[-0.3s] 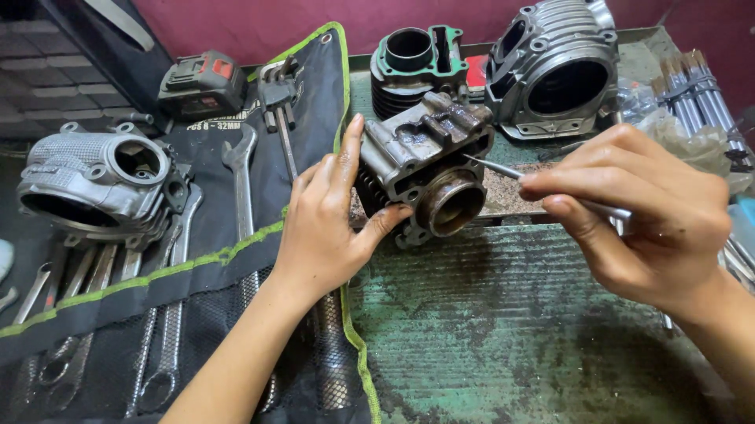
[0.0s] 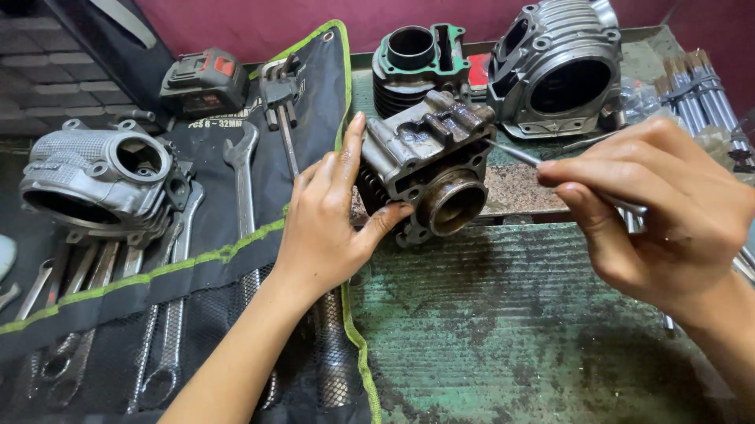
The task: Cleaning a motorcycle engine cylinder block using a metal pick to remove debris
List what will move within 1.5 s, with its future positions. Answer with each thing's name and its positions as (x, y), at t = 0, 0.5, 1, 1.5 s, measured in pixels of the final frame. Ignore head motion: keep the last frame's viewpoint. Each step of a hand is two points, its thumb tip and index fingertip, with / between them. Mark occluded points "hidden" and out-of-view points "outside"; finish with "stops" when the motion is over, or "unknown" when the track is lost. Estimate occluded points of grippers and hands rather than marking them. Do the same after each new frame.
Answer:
thin metal pick: (564, 175) (570, 179) (573, 186) (477, 208)
right hand: (556, 180)/(547, 169) (569, 185)/(556, 171) (585, 196)/(563, 184) (492, 232)/(473, 210)

